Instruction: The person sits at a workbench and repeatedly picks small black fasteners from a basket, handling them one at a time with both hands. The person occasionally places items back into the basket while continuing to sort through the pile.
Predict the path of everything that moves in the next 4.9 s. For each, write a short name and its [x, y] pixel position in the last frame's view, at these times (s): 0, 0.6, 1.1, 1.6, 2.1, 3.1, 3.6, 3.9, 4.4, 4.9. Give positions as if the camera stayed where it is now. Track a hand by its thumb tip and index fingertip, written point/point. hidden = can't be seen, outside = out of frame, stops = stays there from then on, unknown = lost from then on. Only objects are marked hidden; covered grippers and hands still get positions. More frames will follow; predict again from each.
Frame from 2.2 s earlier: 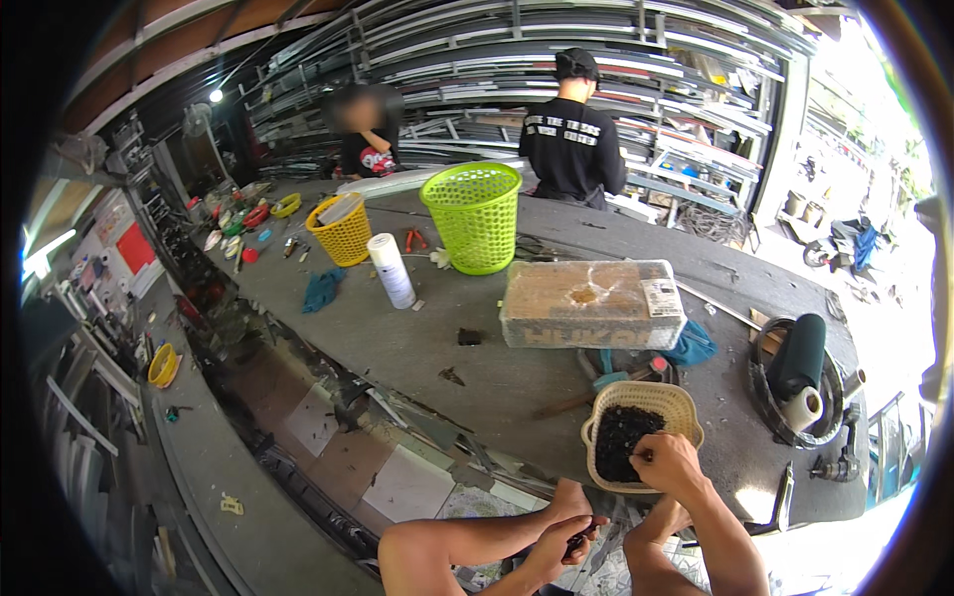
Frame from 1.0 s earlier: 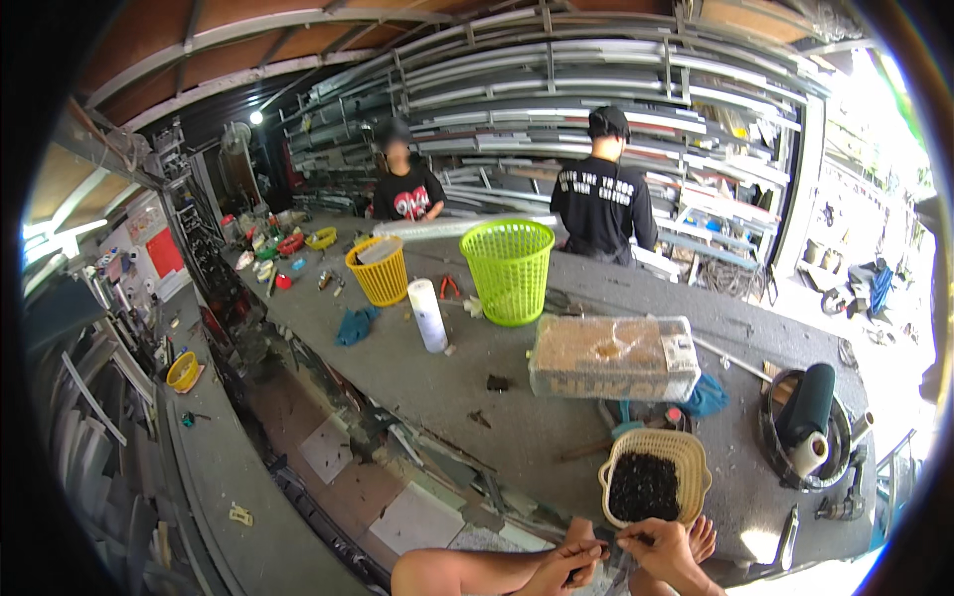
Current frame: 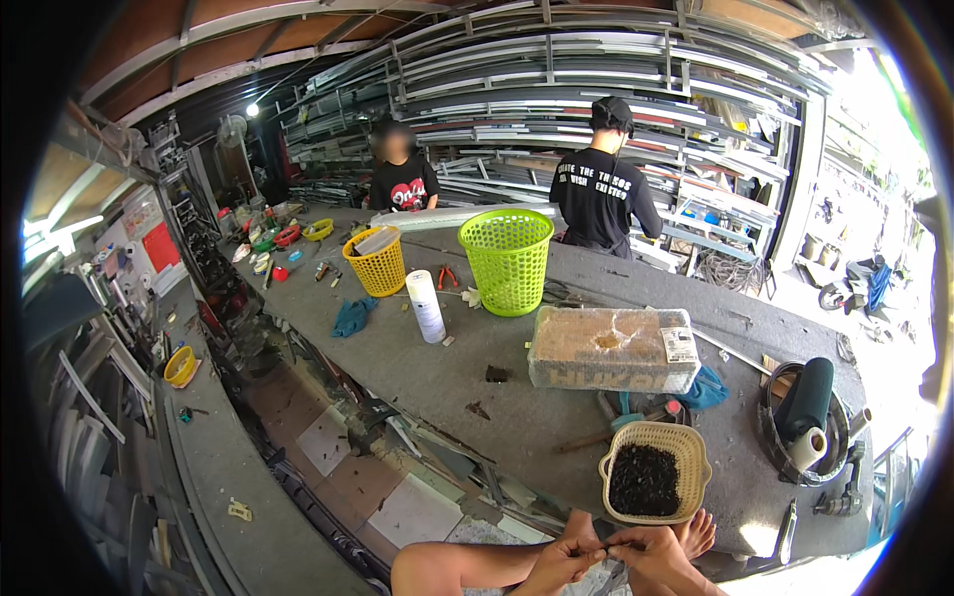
small black fastener: hidden hidden hidden hidden hidden [623, 524] [599, 543] hidden hidden hidden
left hand: [601, 552]/[596, 555] [609, 556]/[602, 558] [602, 555]/[605, 551] [577, 550]/[594, 546] [584, 548]/[596, 546] [576, 548]/[592, 536] [583, 550]/[586, 544] [592, 553]/[595, 548] [586, 556]/[587, 549] [592, 557]/[590, 555]
right hand: [615, 552]/[612, 545] [616, 552]/[618, 544] [619, 549]/[618, 541] [660, 472]/[662, 460] [642, 496]/[651, 493] [625, 530]/[626, 522] [611, 544]/[608, 534] stops

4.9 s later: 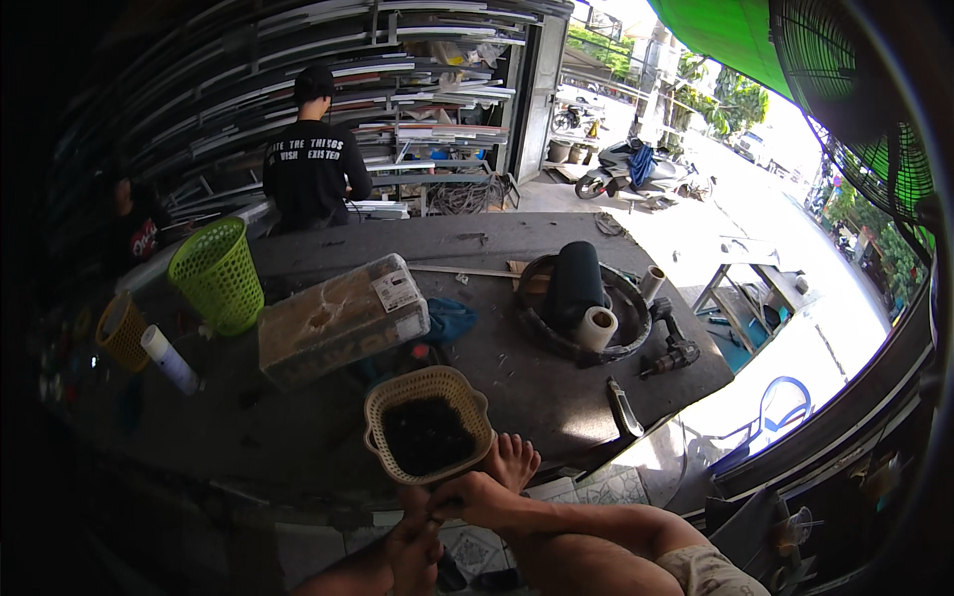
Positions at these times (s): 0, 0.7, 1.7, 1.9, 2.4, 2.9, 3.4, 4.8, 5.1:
small black fastener: hidden hidden hidden hidden hidden hidden [425, 442] [423, 511] [425, 512]
left hand: [431, 526]/[427, 525] [441, 525]/[437, 515] [424, 520]/[429, 517] [422, 518]/[429, 512] [421, 521]/[432, 515] [434, 527]/[446, 515] [423, 525]/[428, 510] [423, 522]/[424, 521] [431, 523]/[424, 525]
right hand: [440, 513]/[433, 503] [445, 507]/[430, 503] [440, 447]/[441, 441] [439, 444]/[439, 435] [462, 434]/[450, 419] [443, 456]/[440, 450] [424, 445]/[425, 435] [425, 514]/[419, 507] [429, 510]/[423, 506]

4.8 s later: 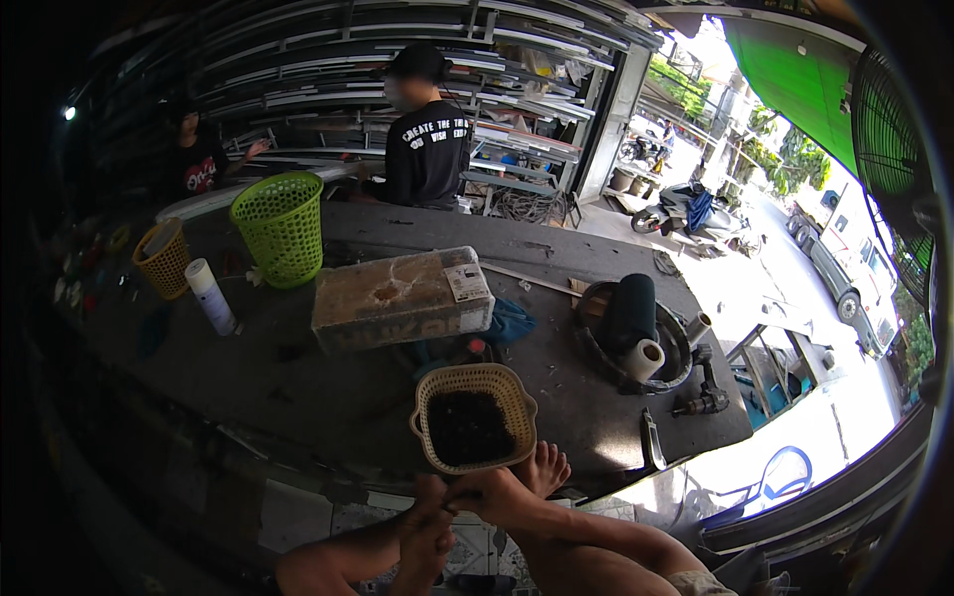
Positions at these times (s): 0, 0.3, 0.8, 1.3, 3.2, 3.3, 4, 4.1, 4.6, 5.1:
small black fastener: hidden hidden hidden hidden [474, 436] [473, 438] [477, 468] [468, 467] [471, 476] [465, 483]
left hand: [444, 511]/[445, 511] [453, 514]/[445, 515] [432, 508]/[439, 513] [299, 523]/[292, 541] [425, 499]/[445, 489] [427, 497]/[449, 488] [444, 466]/[465, 467] [440, 471]/[461, 469] [459, 486]/[463, 477] [462, 490]/[457, 486]
right hand: [453, 504]/[448, 496] [457, 501]/[452, 496] [453, 501]/[446, 491] [479, 390]/[477, 380] [479, 440]/[480, 431] [479, 444]/[480, 435] [489, 462]/[489, 453] [490, 466]/[491, 459] [479, 475]/[472, 467] [473, 483]/[466, 473]

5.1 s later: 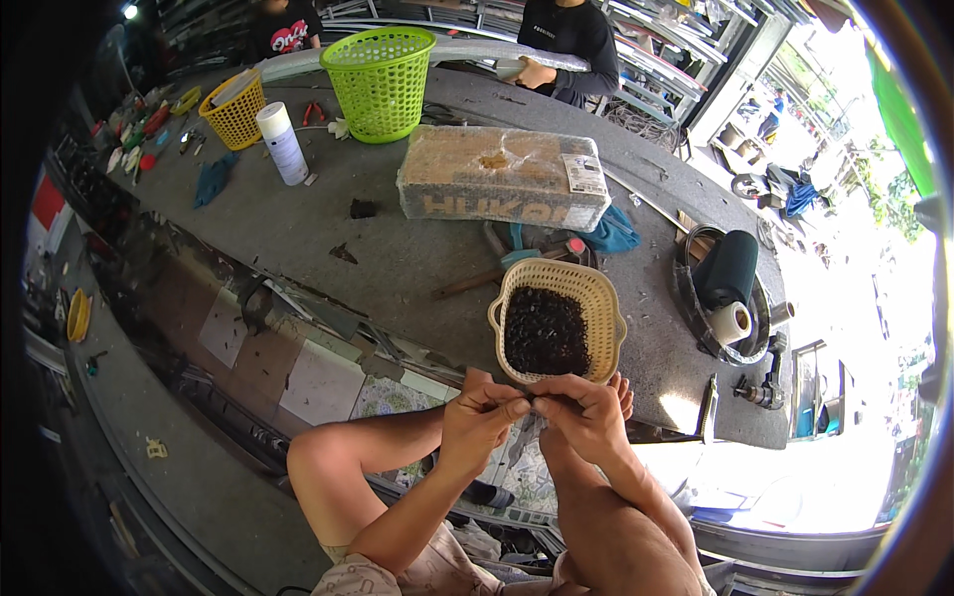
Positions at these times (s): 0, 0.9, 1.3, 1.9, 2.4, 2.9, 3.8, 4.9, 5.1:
small black fastener: hidden hidden [525, 369] [519, 391] [523, 398] [524, 408] hidden hidden hidden
left hand: [524, 404]/[518, 398] [524, 409]/[513, 399] [502, 399]/[503, 391] [501, 402]/[511, 385] [514, 407]/[514, 399] [521, 416]/[515, 410] [483, 394]/[493, 381] [494, 397]/[509, 398] [493, 396]/[509, 395]
right hand: [539, 401]/[535, 387] [552, 364]/[549, 355] [528, 365]/[529, 354] [528, 393]/[527, 382] [531, 393]/[527, 385] [531, 405]/[531, 394] [567, 333]/[565, 323] [563, 342]/[566, 339] [567, 332]/[575, 334]

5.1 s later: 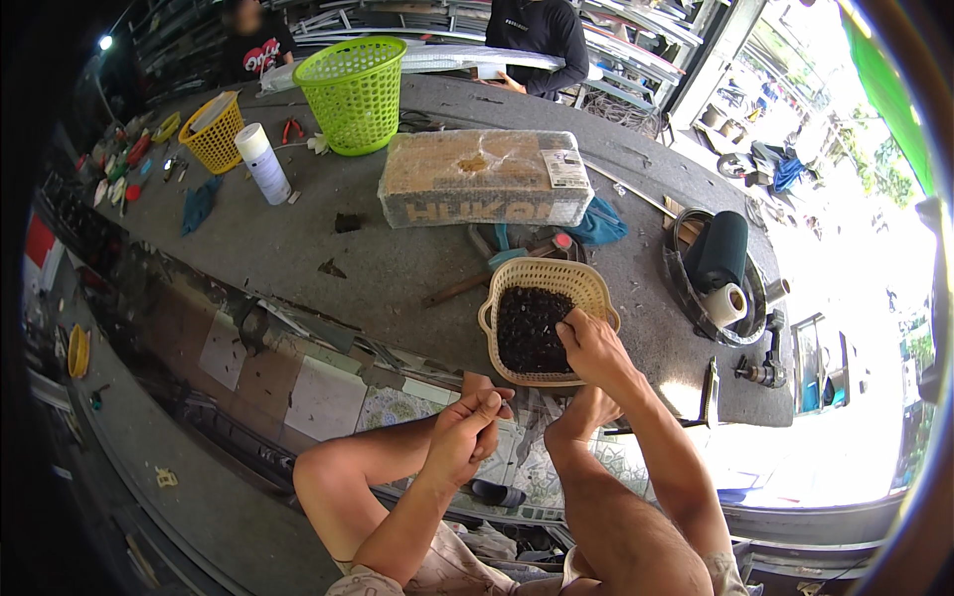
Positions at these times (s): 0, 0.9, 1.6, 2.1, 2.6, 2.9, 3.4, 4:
small black fastener: [546, 341] [521, 400] [515, 403] hidden hidden hidden hidden hidden
small black fastener: hidden hidden hidden hidden hidden [520, 359] [551, 366] [521, 401]
left hand: [490, 399]/[507, 396] [514, 410]/[516, 400] [514, 414]/[510, 406] [522, 419]/[517, 401] [501, 405]/[498, 403] [498, 404]/[508, 394] [498, 405]/[505, 396] [510, 411]/[511, 400]
right hand: [560, 329]/[569, 329] [523, 389]/[524, 385] [525, 402]/[522, 392] [539, 408]/[523, 401] [534, 356]/[534, 350] [524, 357]/[528, 352] [540, 374]/[541, 368] [530, 403]/[524, 390]

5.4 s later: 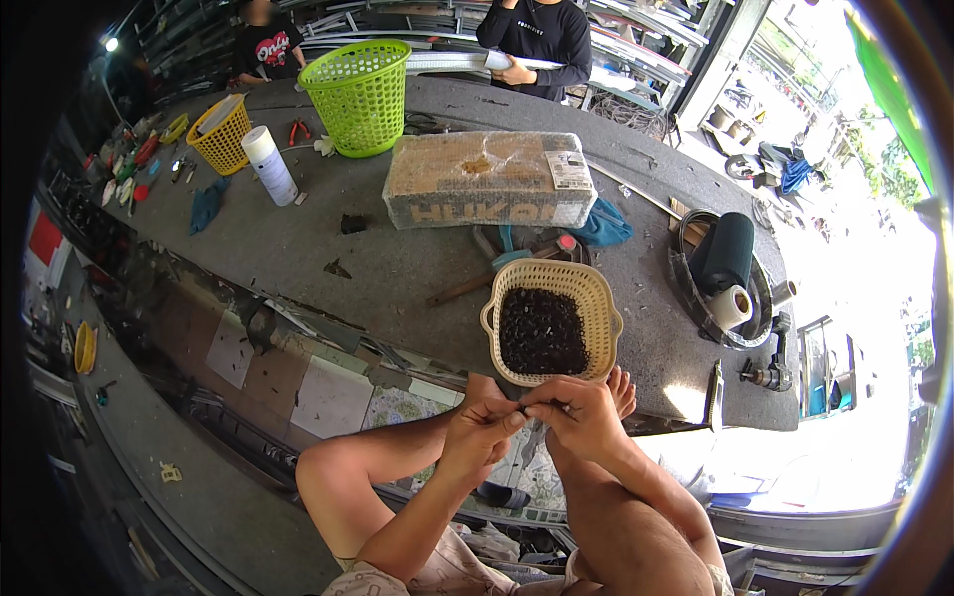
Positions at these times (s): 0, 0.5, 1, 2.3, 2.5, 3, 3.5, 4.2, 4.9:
small black fastener: hidden hidden hidden [537, 375] [526, 386] [513, 394] hidden hidden hidden
left hand: [518, 415]/[518, 409] [525, 419]/[519, 419] [489, 395]/[498, 399] [489, 397]/[503, 394] [496, 399]/[507, 395] [509, 405]/[505, 413] [509, 404]/[504, 416] [521, 416]/[524, 409] [505, 402]/[517, 399]
right hand: [532, 412]/[529, 399] [537, 414]/[531, 403] [552, 331]/[556, 317] [536, 376]/[542, 367] [532, 394]/[535, 382] [524, 400]/[522, 387] [526, 406]/[522, 395] [538, 404]/[531, 391] [538, 362]/[536, 355]

